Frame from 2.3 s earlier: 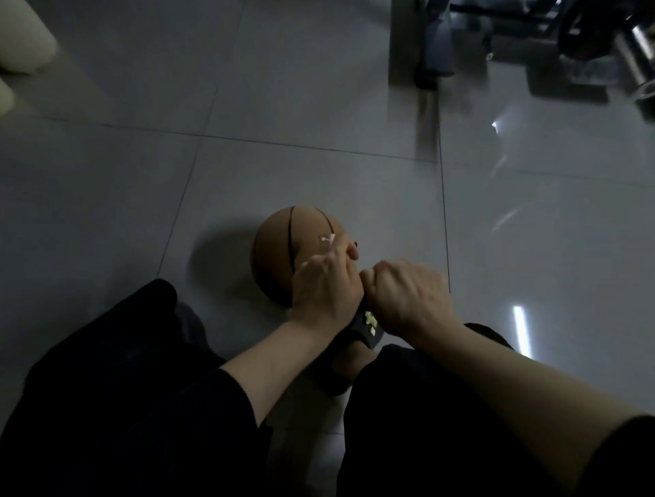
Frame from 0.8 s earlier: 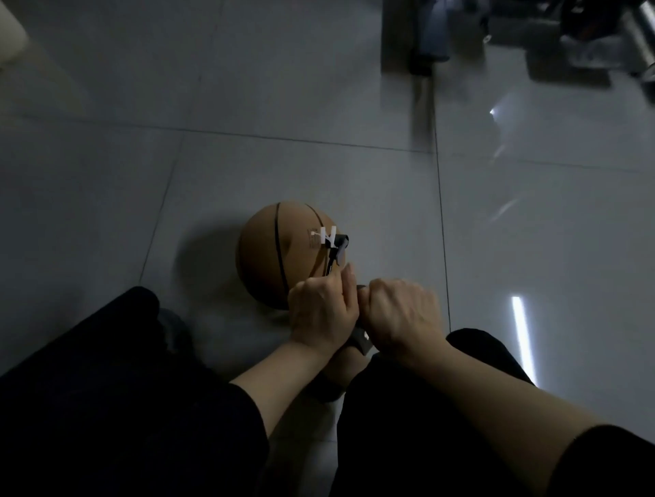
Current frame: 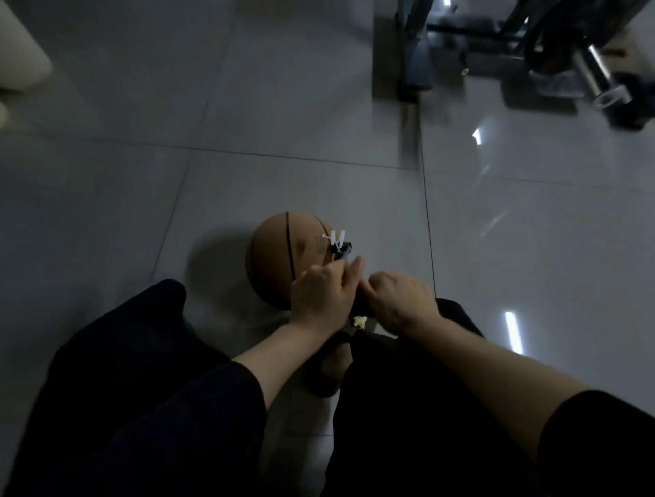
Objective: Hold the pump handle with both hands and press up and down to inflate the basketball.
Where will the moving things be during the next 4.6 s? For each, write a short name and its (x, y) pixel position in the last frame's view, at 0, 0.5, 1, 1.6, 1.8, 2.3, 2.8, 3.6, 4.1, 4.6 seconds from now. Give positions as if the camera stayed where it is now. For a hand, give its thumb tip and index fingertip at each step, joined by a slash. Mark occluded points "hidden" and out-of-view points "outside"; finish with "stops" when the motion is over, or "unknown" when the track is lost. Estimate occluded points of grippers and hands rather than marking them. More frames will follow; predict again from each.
black hand pump with hose: (358, 305) (352, 295) (337, 297) (372, 274) (353, 302) (336, 302) (369, 285) (357, 294) (368, 291) (359, 291)
left hand: (363, 253)/(350, 285) (345, 240)/(348, 267) (326, 251)/(330, 272) (365, 194)/(360, 237) (343, 246)/(345, 270) (328, 254)/(330, 273) (368, 206)/(364, 240) (352, 257)/(351, 277) (362, 231)/(362, 257) (352, 242)/(356, 266)
right hand: (347, 268)/(373, 302) (353, 258)/(373, 290) (335, 263)/(353, 285) (371, 217)/(393, 258) (353, 260)/(371, 295) (336, 266)/(350, 294) (371, 232)/(390, 268) (357, 269)/(367, 293) (368, 255)/(381, 286) (357, 260)/(373, 291)

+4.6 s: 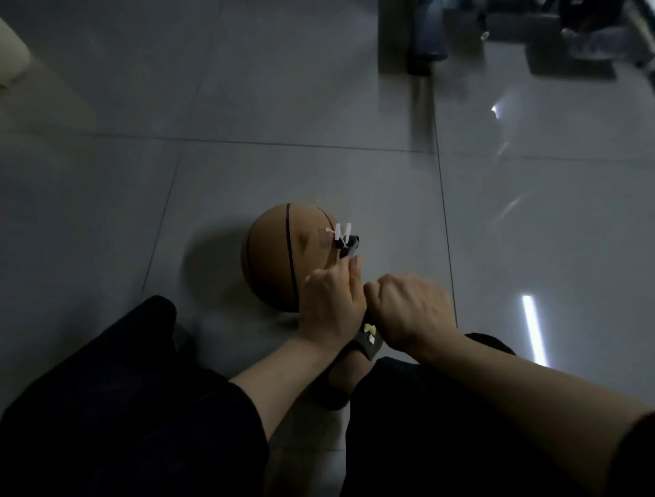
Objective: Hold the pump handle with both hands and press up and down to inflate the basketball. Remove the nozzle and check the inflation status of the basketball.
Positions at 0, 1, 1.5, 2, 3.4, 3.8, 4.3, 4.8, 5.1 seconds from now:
orange basketball: (294, 257) (294, 257) (294, 256) (292, 254) (286, 262) (305, 237) (305, 231) (306, 237) (301, 237)
black hand pump with hose: (365, 313) (361, 317) (344, 325) (338, 329) (363, 291) (371, 274) (364, 268) (361, 280) (364, 273)
left hand: (355, 253)/(361, 281) (362, 286)/(351, 293) (331, 259)/(338, 218) (333, 250)/(341, 226) (320, 249)/(324, 225) (354, 204)/(345, 200) (354, 214)/(347, 198) (351, 234)/(350, 210) (344, 229)/(339, 208)
right hand: (363, 273)/(384, 309) (357, 294)/(370, 312) (328, 232)/(348, 239) (330, 232)/(340, 230) (377, 254)/(384, 244) (405, 225)/(406, 222) (365, 219)/(352, 206) (347, 218)/(350, 227) (358, 206)/(364, 218)

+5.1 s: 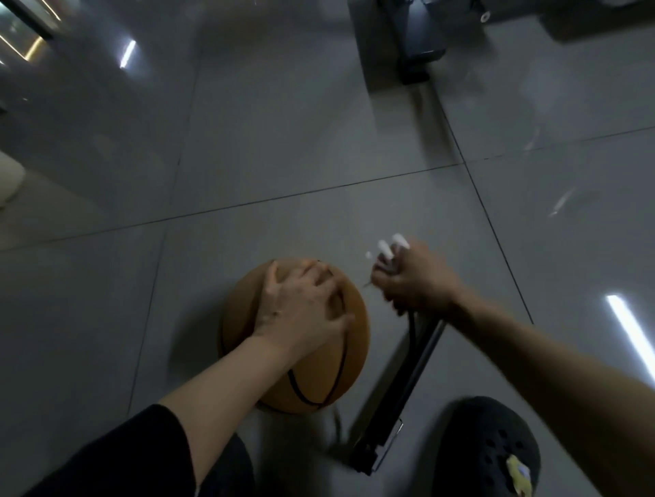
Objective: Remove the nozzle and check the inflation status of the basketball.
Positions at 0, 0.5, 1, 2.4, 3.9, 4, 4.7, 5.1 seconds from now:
orange basketball: (294, 336) (288, 340) (301, 331) (313, 330) stops
black hand pump with hose: (402, 384) (407, 369) (404, 365) (402, 364) (408, 357) (409, 356) (406, 360) (405, 361)
left hand: (356, 310)/(344, 275) (311, 270)/(315, 269) (355, 260)/(351, 277) (395, 289)/(368, 308) (388, 245)/(381, 275) (385, 240)/(378, 271) (375, 240)/(379, 267) (365, 239)/(370, 266)
right hand: (369, 271)/(382, 288) (388, 271)/(390, 278) (372, 286)/(363, 268) (397, 277)/(381, 280) (405, 275)/(402, 249) (404, 285)/(405, 257) (380, 276)/(399, 257) (377, 270)/(392, 262)

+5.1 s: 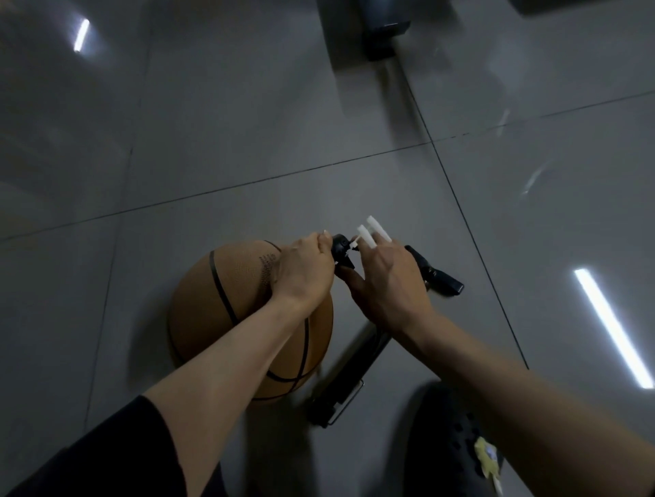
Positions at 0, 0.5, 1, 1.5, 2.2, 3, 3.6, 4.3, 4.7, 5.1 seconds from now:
black hand pump with hose: (366, 348) (366, 345) (365, 345) (365, 347) (364, 348) (365, 351) (366, 351) (395, 309) (394, 329) (403, 331)
metal inflation needle: hidden hidden hidden (330, 227) (330, 231) (329, 235) (414, 263) (475, 282) (486, 275) (443, 294)
left hand: (321, 223)/(329, 251) (345, 216)/(348, 236) (311, 215)/(327, 228) (324, 230)/(335, 223) (340, 243)/(352, 229) (325, 229)/(341, 243) (350, 220)/(358, 236) (424, 358)/(395, 294) (414, 307)/(389, 294) (422, 302)/(399, 268)
right hand: (335, 254)/(352, 246) (337, 265)/(338, 218) (349, 241)/(337, 261) (352, 235)/(335, 250) (344, 248)/(333, 263) (329, 240)/(337, 241) (364, 222)/(355, 241) (489, 282)/(484, 288) (497, 274)/(497, 278) (449, 299)/(452, 297)

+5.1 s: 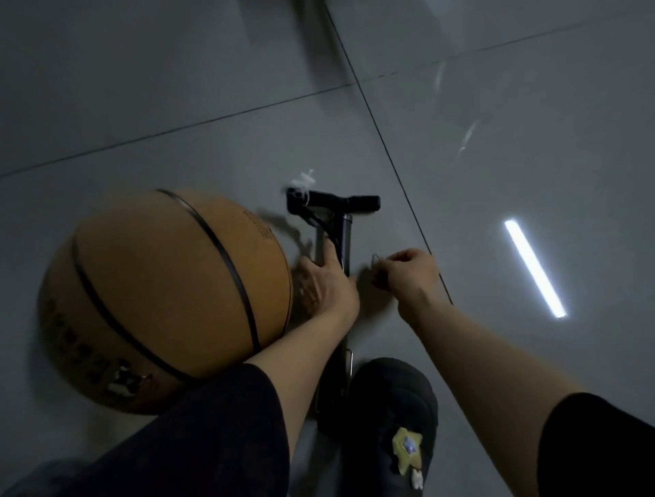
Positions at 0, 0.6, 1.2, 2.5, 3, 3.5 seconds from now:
orange basketball: (166, 301) (215, 297) (171, 310) (153, 328) (140, 331) (127, 337)
metal inflation needle: (374, 260) hidden hidden hidden (301, 280) (301, 280)
left hand: (350, 273)/(323, 235) (76, 242)/(47, 238) outside outside outside outside
right hand: (380, 265)/(383, 264) (211, 217)/(212, 236) (14, 258)/(148, 222) outside/(83, 246) outside/(66, 250) outside/(33, 256)

